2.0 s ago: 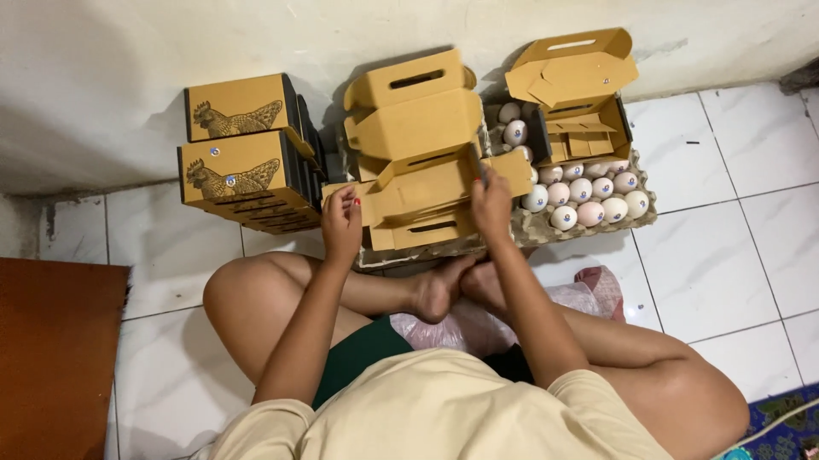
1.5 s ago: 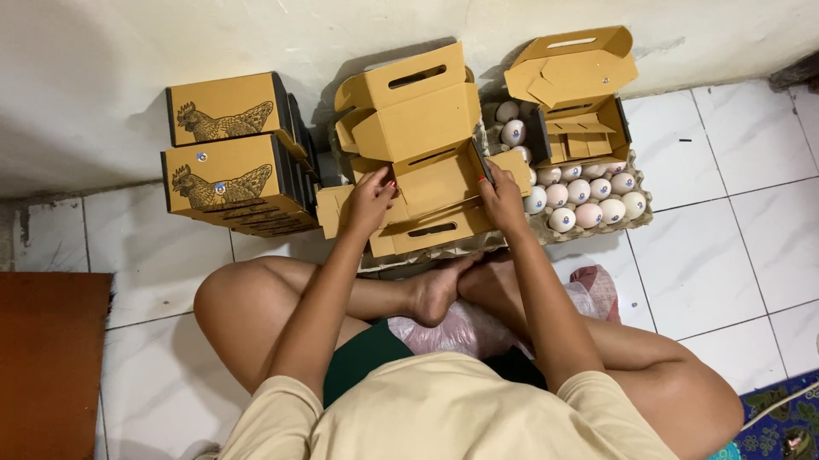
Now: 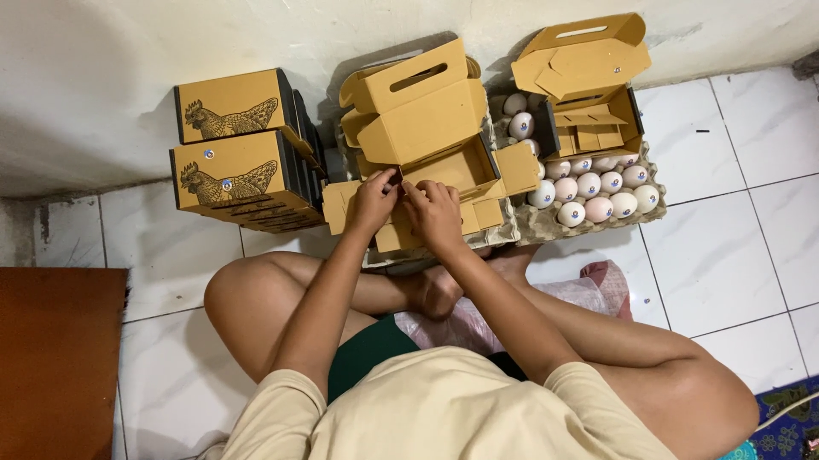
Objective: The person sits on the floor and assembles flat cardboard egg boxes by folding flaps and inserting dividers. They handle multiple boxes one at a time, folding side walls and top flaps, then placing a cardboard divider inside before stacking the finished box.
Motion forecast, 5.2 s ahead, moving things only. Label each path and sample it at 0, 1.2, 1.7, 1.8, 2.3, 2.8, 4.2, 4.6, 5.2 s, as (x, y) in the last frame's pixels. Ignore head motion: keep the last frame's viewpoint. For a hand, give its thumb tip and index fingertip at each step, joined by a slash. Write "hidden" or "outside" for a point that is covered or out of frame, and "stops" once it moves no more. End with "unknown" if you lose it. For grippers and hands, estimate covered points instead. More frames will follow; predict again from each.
tan and black cardboard egg box: (438, 172) (441, 169) (443, 167) (444, 166) (445, 160) (444, 160) (433, 180) (432, 204) (430, 191)
left hand: (395, 190)/(394, 172) (388, 189)/(386, 180) (403, 176)/(400, 180) (399, 165)/(403, 176) (415, 179)/(397, 176) (416, 177)/(399, 170) (407, 195)/(384, 171) (394, 191)/(394, 200) (391, 188)/(381, 179)
right hand: (405, 203)/(404, 184) (423, 207)/(406, 186) (432, 202)/(420, 183) (433, 198)/(423, 174) (443, 196)/(453, 170) (440, 196)/(439, 173) (476, 192)/(500, 165) (489, 196)/(490, 180) (465, 201)/(468, 187)

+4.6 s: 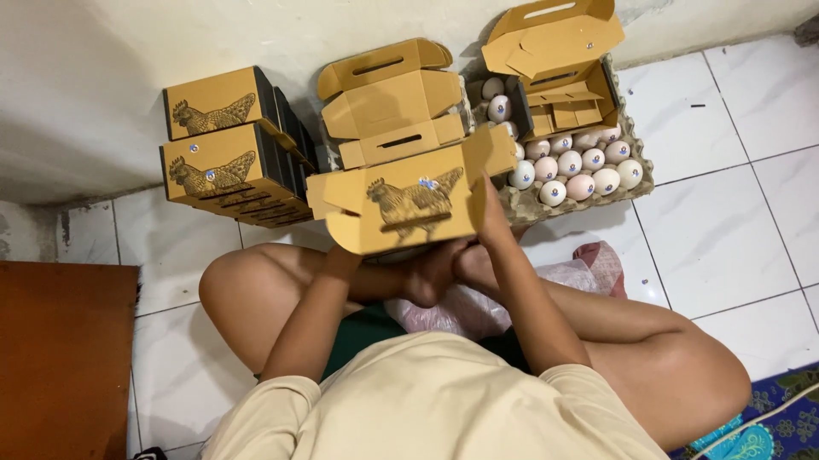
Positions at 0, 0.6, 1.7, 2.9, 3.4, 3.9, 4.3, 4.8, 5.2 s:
tan and black cardboard egg box: (412, 192) (409, 179) (400, 166) (396, 169) (399, 168) stops
long slotted cardboard dividers: hidden hidden hidden (554, 102) (556, 97) (563, 88) (507, 109) (418, 142) (410, 161)
left hand: (374, 181)/(375, 190) (373, 179)/(367, 171) (388, 203)/(355, 152) (394, 209)/(353, 172) (394, 211)/(354, 173) (394, 210)/(355, 173) (351, 208)/(326, 164) (395, 161)/(396, 142) (392, 162)/(396, 157)
right hand: (469, 180)/(473, 165) (440, 186)/(449, 173) (428, 201)/(443, 135) (544, 117)/(558, 97) (553, 116)/(562, 96) (573, 129)/(567, 101) (538, 155)/(524, 120) (452, 195)/(437, 156) (492, 170)/(480, 140)

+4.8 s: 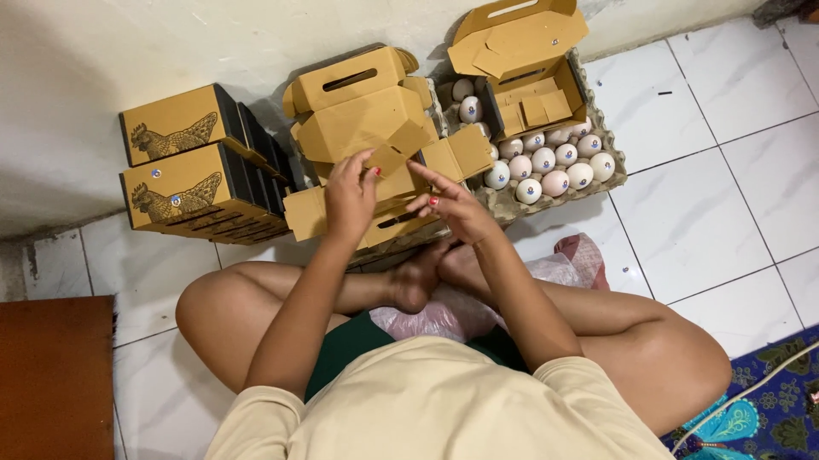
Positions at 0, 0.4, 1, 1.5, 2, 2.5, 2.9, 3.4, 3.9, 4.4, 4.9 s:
long slotted cardboard dividers: (394, 151) (389, 168) (388, 179) (388, 185) (388, 183) (393, 176) stops
left hand: (373, 171)/(372, 151) (370, 171)/(375, 166) (364, 176)/(368, 174) (376, 182)/(376, 166) (399, 195)/(382, 166) (404, 205)/(388, 172) (405, 208)/(392, 182) stops
right hand: (432, 202)/(415, 163) (471, 173)/(457, 144) (480, 167)/(466, 141) (418, 196)/(413, 161) (401, 208)/(406, 166) (504, 116)/(508, 100) (532, 117)/(534, 109) (525, 112)/(534, 76) (519, 119)/(529, 92) (518, 103)/(526, 93) (487, 83)/(488, 76)

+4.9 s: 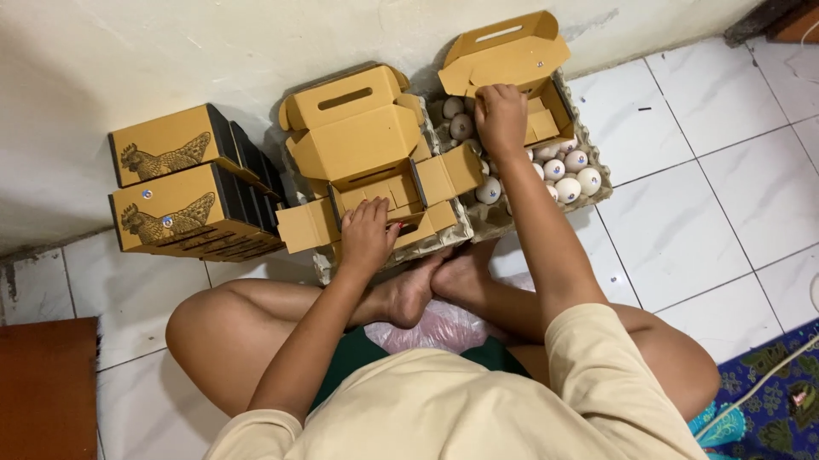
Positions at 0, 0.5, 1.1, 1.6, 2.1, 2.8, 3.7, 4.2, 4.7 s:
tan and black cardboard egg box: (518, 105) (518, 105) (535, 110) (521, 103) (519, 103) (511, 126) stops
short slotted cardboard divider: hidden hidden hidden hidden hidden hidden (524, 139) (566, 123) (555, 121)
bunch of slotted cardboard dividers: hidden (529, 125) (529, 125) (521, 122) (524, 127) (519, 93) (481, 123) (466, 130) (470, 137)
left hand: (397, 225)/(384, 199) (398, 227)/(383, 197) (503, 123)/(514, 113) (494, 123)/(496, 103) (498, 126)/(496, 119) (506, 124)/(497, 108) (487, 147)/(472, 129) (473, 142)/(461, 136) (476, 147)/(466, 145)
right hand: (477, 101)/(478, 95) (483, 165)/(487, 153) (487, 170)/(499, 156) (491, 171)/(496, 163) (498, 169)/(501, 162) (526, 160)/(533, 142) (518, 156)/(528, 137) (550, 139)/(562, 134) (544, 139)/(557, 130)

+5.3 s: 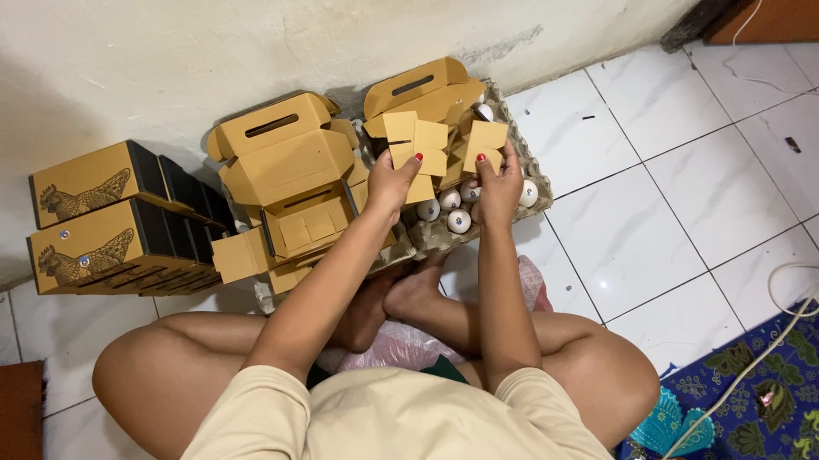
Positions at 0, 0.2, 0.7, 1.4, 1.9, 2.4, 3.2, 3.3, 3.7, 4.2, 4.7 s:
short slotted cardboard divider: (485, 146) (499, 147) (409, 170) (266, 263) (296, 262) (355, 215) (370, 209) (368, 210) (370, 213) (362, 213) (347, 213)
bunch of slotted cardboard dividers: (415, 147) (450, 150) stops
left hand: (417, 159)/(410, 153) (431, 160)/(404, 138) (331, 225)/(324, 199) (267, 270)/(262, 261) (311, 276)/(307, 262) (319, 233)/(315, 210) (300, 221)/(305, 212) (301, 220)/(307, 212) (308, 224)/(316, 212) (309, 222)/(319, 217) (313, 224)/(318, 222)
right hand: (482, 155)/(506, 137) (497, 157)/(521, 138) (415, 198)/(430, 164) (378, 222)/(370, 200) (300, 316)/(290, 262) (356, 227)/(351, 212) (379, 218)/(368, 205) (381, 218)/(370, 209) (371, 226)/(377, 203) (379, 233)/(374, 212) (370, 228)/(359, 210)

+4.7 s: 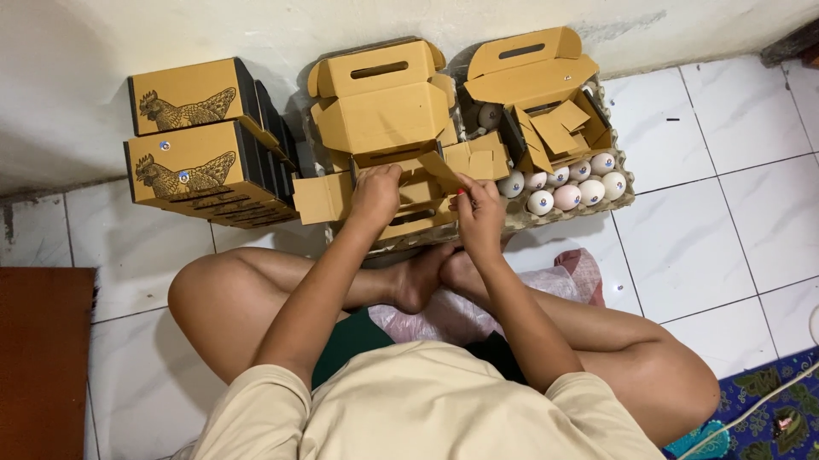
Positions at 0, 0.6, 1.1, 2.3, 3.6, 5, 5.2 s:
long slotted cardboard dividers: (407, 180) (399, 183) (398, 179) (403, 182) (406, 181) (393, 186) (387, 187)
short slotted cardboard divider: (443, 174) (410, 168) (405, 166) (413, 175) (415, 185) stops
short slotted cardboard divider: (481, 164) (481, 164) (481, 164) (481, 164) (485, 160) (423, 159) (411, 158)
left hand: (394, 179)/(398, 178) (392, 180)/(396, 181) (393, 179)/(398, 181) (393, 180)/(399, 180) (394, 179)/(396, 183) (371, 190)/(375, 183) (368, 188)/(375, 183)
right hand: (465, 194)/(458, 173) (427, 184)/(420, 163) (418, 186)/(413, 168) (418, 184)/(410, 160) (469, 185)/(465, 177) (443, 181)/(440, 165) (432, 180)/(431, 159)

